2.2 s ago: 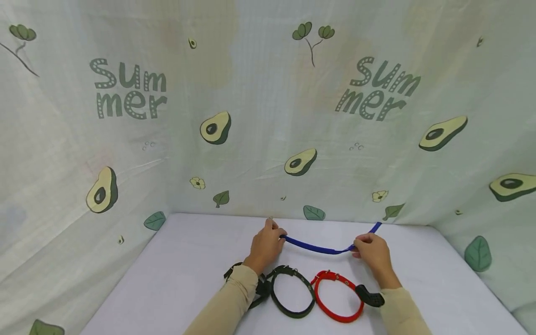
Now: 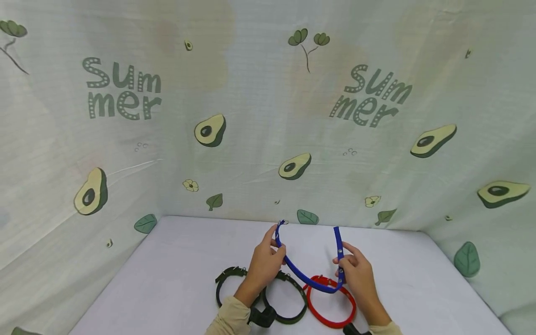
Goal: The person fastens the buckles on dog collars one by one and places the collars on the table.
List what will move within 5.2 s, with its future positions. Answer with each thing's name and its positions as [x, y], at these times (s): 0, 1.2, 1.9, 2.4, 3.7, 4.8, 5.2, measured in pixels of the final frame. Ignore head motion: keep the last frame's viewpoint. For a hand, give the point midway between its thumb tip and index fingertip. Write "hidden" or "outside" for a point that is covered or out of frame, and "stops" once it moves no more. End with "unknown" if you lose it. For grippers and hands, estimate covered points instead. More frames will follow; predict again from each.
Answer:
blue dog collar: [312, 284] [309, 303] [305, 312] [304, 312] [309, 322] [312, 320] [313, 317]
left hand: [283, 237] [282, 239] [291, 243] [295, 244] [309, 256] [305, 255] [304, 252]
right hand: [346, 254] [325, 259] [314, 264] [312, 260] [312, 261] stops

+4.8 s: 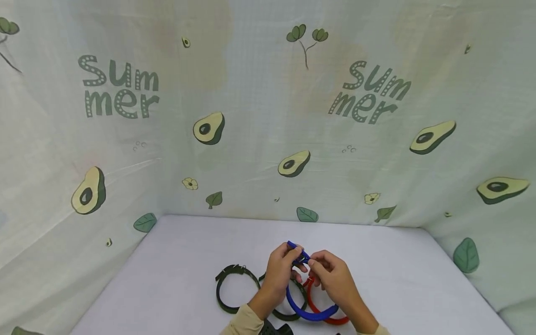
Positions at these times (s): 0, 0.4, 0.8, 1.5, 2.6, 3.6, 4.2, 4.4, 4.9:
blue dog collar: [312, 316] [313, 313] [312, 307] [314, 299] [311, 306] [309, 306] stops
left hand: [305, 252] [304, 249] [302, 245] [317, 257] [317, 255] [315, 254] [316, 253] [313, 252] [309, 250]
right hand: [312, 264] [313, 261] [316, 261] [324, 254] [330, 242] [327, 252] [326, 253] stops

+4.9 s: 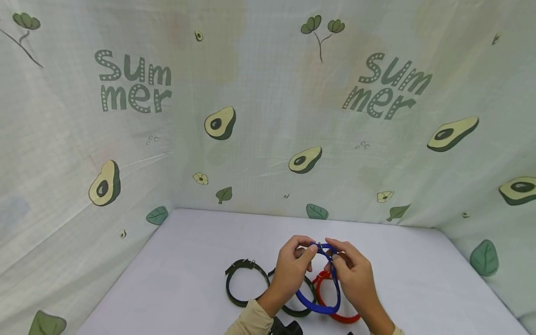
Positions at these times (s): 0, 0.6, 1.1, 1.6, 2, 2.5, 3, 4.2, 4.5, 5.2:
blue dog collar: [319, 309] [323, 303] [324, 296] [324, 294] [323, 295] [325, 296] [326, 298] [327, 304] stops
left hand: [319, 248] [323, 250] [312, 243] [308, 240] [306, 237] [326, 256] [332, 257] [329, 255] [328, 256] [323, 252]

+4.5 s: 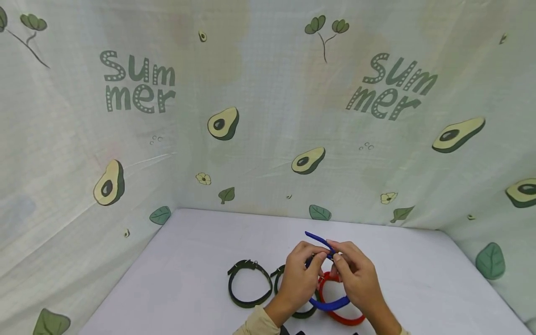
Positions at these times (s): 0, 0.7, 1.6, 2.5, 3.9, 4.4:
blue dog collar: [329, 306] [326, 307] [330, 299] [324, 298] [314, 314] [314, 309]
left hand: [331, 257] [327, 254] [327, 252] [327, 253] [322, 268] [322, 267]
right hand: [335, 251] [333, 256] [340, 252] [340, 251] [329, 261] [334, 260]

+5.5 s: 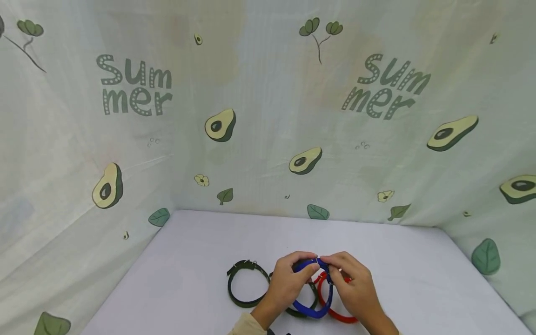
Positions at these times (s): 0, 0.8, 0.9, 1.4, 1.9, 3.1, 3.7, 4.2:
blue dog collar: [312, 313] [317, 321] [317, 322] [318, 324] [322, 312] [374, 312] [387, 312] [391, 316]
left hand: [321, 263] [314, 261] [318, 264] [314, 268] [311, 265] [358, 288] [369, 291] [379, 300]
right hand: [328, 266] [326, 269] [327, 269] [327, 269] [339, 289] [397, 289] [411, 289] [417, 292]

